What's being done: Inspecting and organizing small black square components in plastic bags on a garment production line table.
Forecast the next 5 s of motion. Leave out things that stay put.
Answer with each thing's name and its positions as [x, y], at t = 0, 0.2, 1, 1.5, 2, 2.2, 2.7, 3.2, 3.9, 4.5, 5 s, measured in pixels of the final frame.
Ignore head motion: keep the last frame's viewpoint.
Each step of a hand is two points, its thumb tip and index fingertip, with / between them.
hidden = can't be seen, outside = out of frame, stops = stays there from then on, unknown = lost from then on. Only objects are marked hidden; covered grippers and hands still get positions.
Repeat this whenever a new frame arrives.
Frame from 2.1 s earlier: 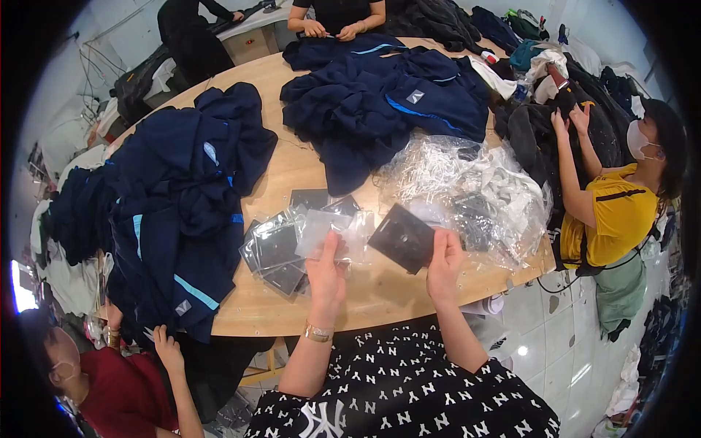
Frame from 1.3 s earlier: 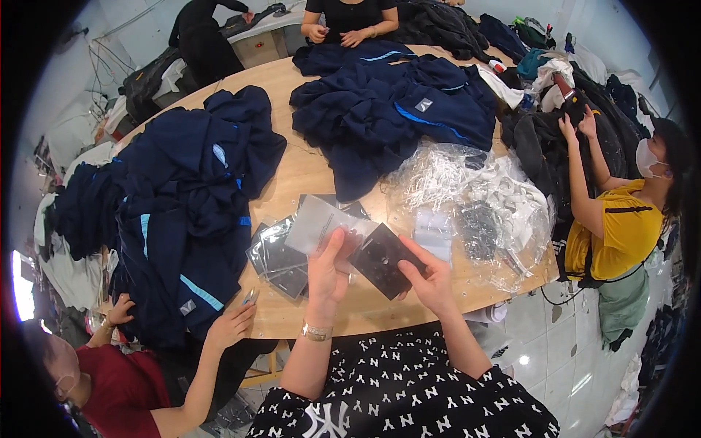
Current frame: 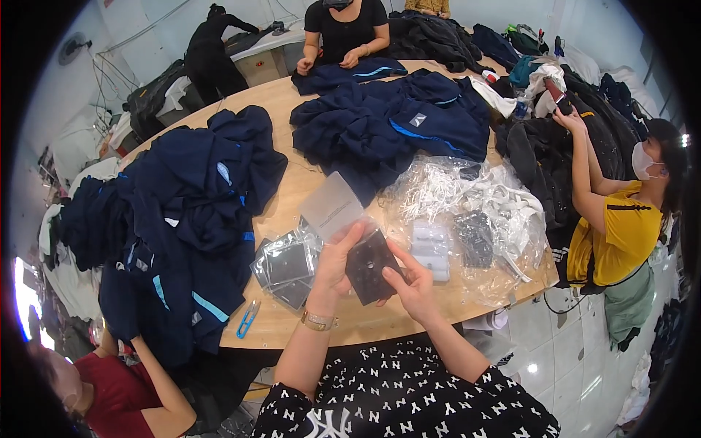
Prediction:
black square card: [372, 267] [371, 266] [390, 252] [396, 245] [394, 248] [398, 246] [399, 252] [376, 252] [402, 239] [416, 237] [391, 266]
small clear plastic sleeve: [336, 212] [336, 209] [340, 210] [353, 198] [359, 198] [366, 192] [370, 200] [325, 222] [367, 193] [378, 191] [348, 224]
left hand: [357, 225]/[365, 223] [356, 220]/[363, 216] [366, 222]/[374, 216] [369, 226]/[380, 222] [356, 229]/[376, 226] [350, 231]/[382, 228] [350, 232]/[377, 220] [301, 229]/[342, 198] [333, 237]/[361, 220] [386, 260]/[385, 258] [366, 241]/[364, 231]
right hand: [386, 271]/[387, 242] [384, 268]/[385, 238] [409, 244]/[403, 208] [431, 216]/[418, 207] [439, 224]/[426, 224] [451, 223]/[434, 226] [478, 230]/[461, 253] [396, 241]/[393, 241] [426, 238]/[426, 239] [437, 243]/[439, 238] [434, 269]/[419, 208]

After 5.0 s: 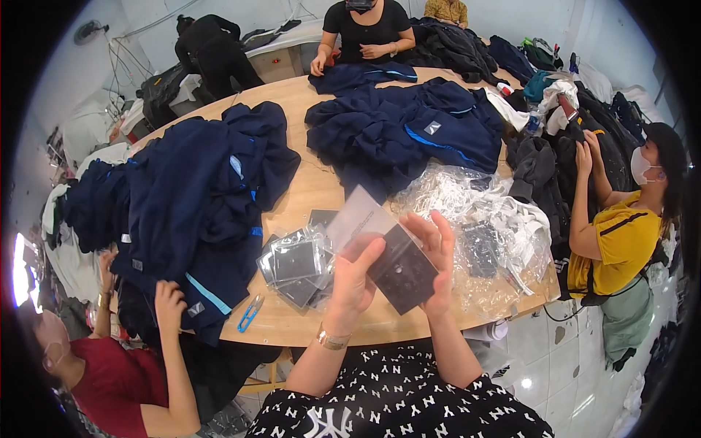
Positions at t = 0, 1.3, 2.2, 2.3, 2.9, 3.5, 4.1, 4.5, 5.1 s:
black square card: [401, 269] [396, 258] [370, 235] [371, 235] [369, 238] [366, 234] [363, 224] [361, 246] [350, 263]
small clear plastic sleeve: [361, 226] [360, 226] [361, 227] [361, 227] [362, 233] [365, 232] [366, 225] [362, 246] [351, 263]
left hand: [378, 244]/[376, 234] [364, 230]/[372, 219] [378, 232]/[377, 227] [380, 233]/[379, 229] [359, 228]/[366, 224] [368, 229]/[369, 225] [385, 242]/[384, 235] [381, 266]/[379, 263] [376, 285]/[375, 287]
right hand: [445, 274]/[432, 215] [411, 253]/[408, 225] [397, 260]/[403, 223] [397, 257]/[403, 223] [395, 257]/[400, 229] [394, 256]/[404, 226] [395, 249]/[407, 230] [398, 248]/[397, 258] [376, 268]/[380, 279]

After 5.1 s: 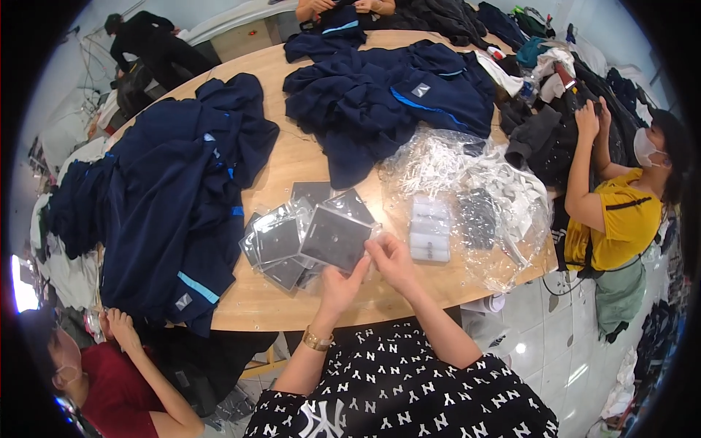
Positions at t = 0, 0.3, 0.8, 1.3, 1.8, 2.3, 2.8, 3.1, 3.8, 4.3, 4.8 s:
black square card: [336, 240] [300, 236] [282, 237] stops
small clear plastic sleeve: [337, 240] [303, 237] [285, 236] stops
small clear plastic sleeve: hidden hidden hidden [427, 223] [362, 250] [365, 249] [364, 248] [362, 246] [362, 234] [363, 237] [367, 245]
left hand: [366, 261]/[366, 263] [332, 250]/[331, 257] [276, 238]/[307, 244] [377, 246]/[392, 255] [391, 248]/[390, 262] [388, 244]/[385, 257] [387, 245]/[386, 257] [392, 249]/[389, 259] [386, 243]/[384, 251] [388, 246]/[385, 255] [384, 253]/[377, 262]
right hand: [365, 243]/[370, 254] [392, 249]/[391, 251] [457, 230]/[470, 213] [422, 251]/[420, 236] [400, 253]/[396, 252] [398, 255]/[399, 258] [400, 249]/[402, 250] [423, 236]/[422, 238] [398, 252]/[389, 242] [397, 253]/[391, 249] [390, 254]/[388, 250]

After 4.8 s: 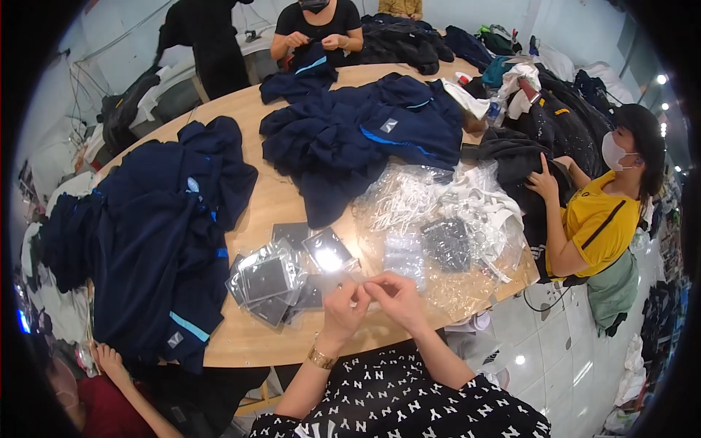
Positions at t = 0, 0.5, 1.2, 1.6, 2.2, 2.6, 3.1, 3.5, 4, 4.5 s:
black square card: hidden hidden hidden hidden hidden hidden hidden [443, 238] [388, 275] [372, 286]
small clear plastic sleeve: [345, 280] [350, 277] [345, 269] [347, 277] [364, 264] [328, 270] [332, 278] [332, 276] [319, 272] [310, 265]
small clear plastic sleeve: hidden hidden hidden hidden [381, 281] [358, 300] stops
left hand: [362, 287]/[356, 295] [359, 280]/[354, 283] [362, 275]/[358, 278] [366, 288]/[358, 287] [365, 288]/[367, 292] [325, 271]/[326, 267] [326, 275]/[324, 268] [323, 272]/[321, 265] [310, 265]/[314, 264] [308, 264]/[312, 260]
right hand: [367, 287]/[366, 283] [368, 286]/[367, 281] [369, 281]/[367, 273] [375, 280]/[371, 268] [379, 274]/[372, 266] [387, 297]/[385, 297] [432, 258]/[443, 234] [430, 261]/[437, 239] [410, 267]/[400, 264] [383, 286]/[384, 278]

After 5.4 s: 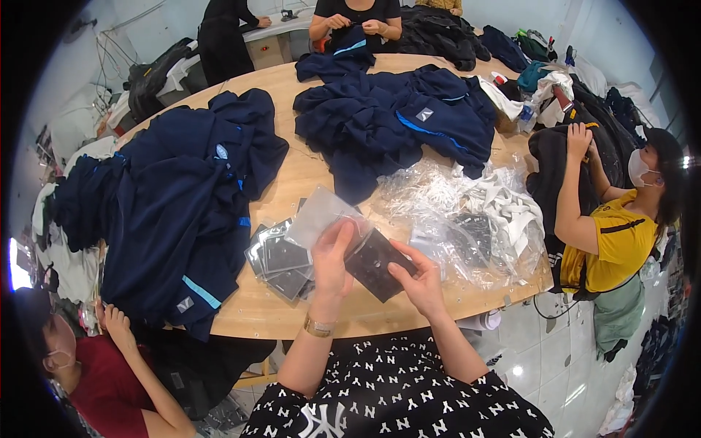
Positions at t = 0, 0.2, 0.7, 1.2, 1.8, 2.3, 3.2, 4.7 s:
black square card: [380, 264] [379, 264] [380, 261] [386, 256] [413, 240] [420, 238] [398, 261] [379, 240]
small clear plastic sleeve: [328, 222] [327, 223] [325, 222] [334, 215] [368, 188] [371, 189] [341, 213] [341, 204]
left hand: [346, 224]/[349, 219] [344, 222]/[349, 220] [352, 223]/[355, 216] [367, 229]/[367, 221] [365, 237]/[384, 244] [386, 250]/[392, 265] [379, 232]/[384, 230] [363, 222]/[368, 212]
right hand: [390, 269]/[391, 243] [389, 267]/[389, 241] [389, 265]/[388, 241] [396, 255]/[399, 227] [431, 236]/[428, 211] [446, 233]/[441, 213] [464, 237]/[431, 217] [439, 215]/[417, 214]

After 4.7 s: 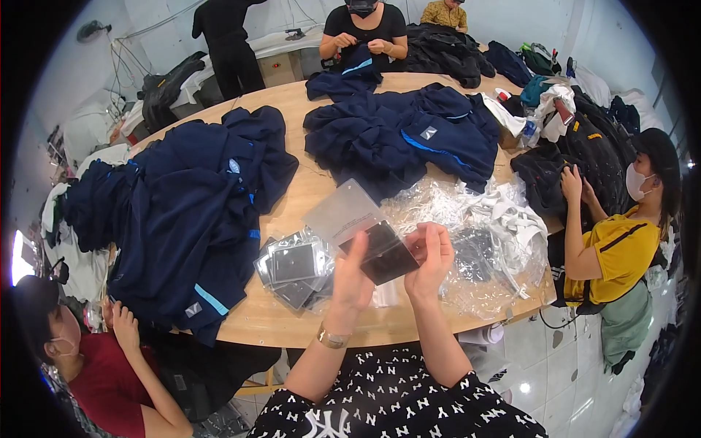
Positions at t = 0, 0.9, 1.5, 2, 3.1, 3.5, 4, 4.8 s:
black square card: [381, 252] [378, 258] [385, 251] [363, 242] [351, 236] [354, 238] [352, 236] [342, 231]
small clear plastic sleeve: [346, 218] [344, 227] [371, 235] [355, 232] [347, 232] [352, 236] [352, 236] [345, 233]
left hand: [366, 234]/[372, 225] [342, 231]/[353, 215] [370, 243]/[381, 235] [352, 234]/[357, 226] [345, 234]/[356, 229] [356, 239]/[361, 234] [352, 238]/[357, 231] [364, 246]/[367, 244]
right hand: [439, 229]/[418, 228] [403, 232]/[404, 221] [440, 224]/[416, 227] [382, 270]/[390, 221] [380, 261]/[386, 226] [379, 258]/[385, 229] [378, 260]/[385, 226] [389, 244]/[389, 246]

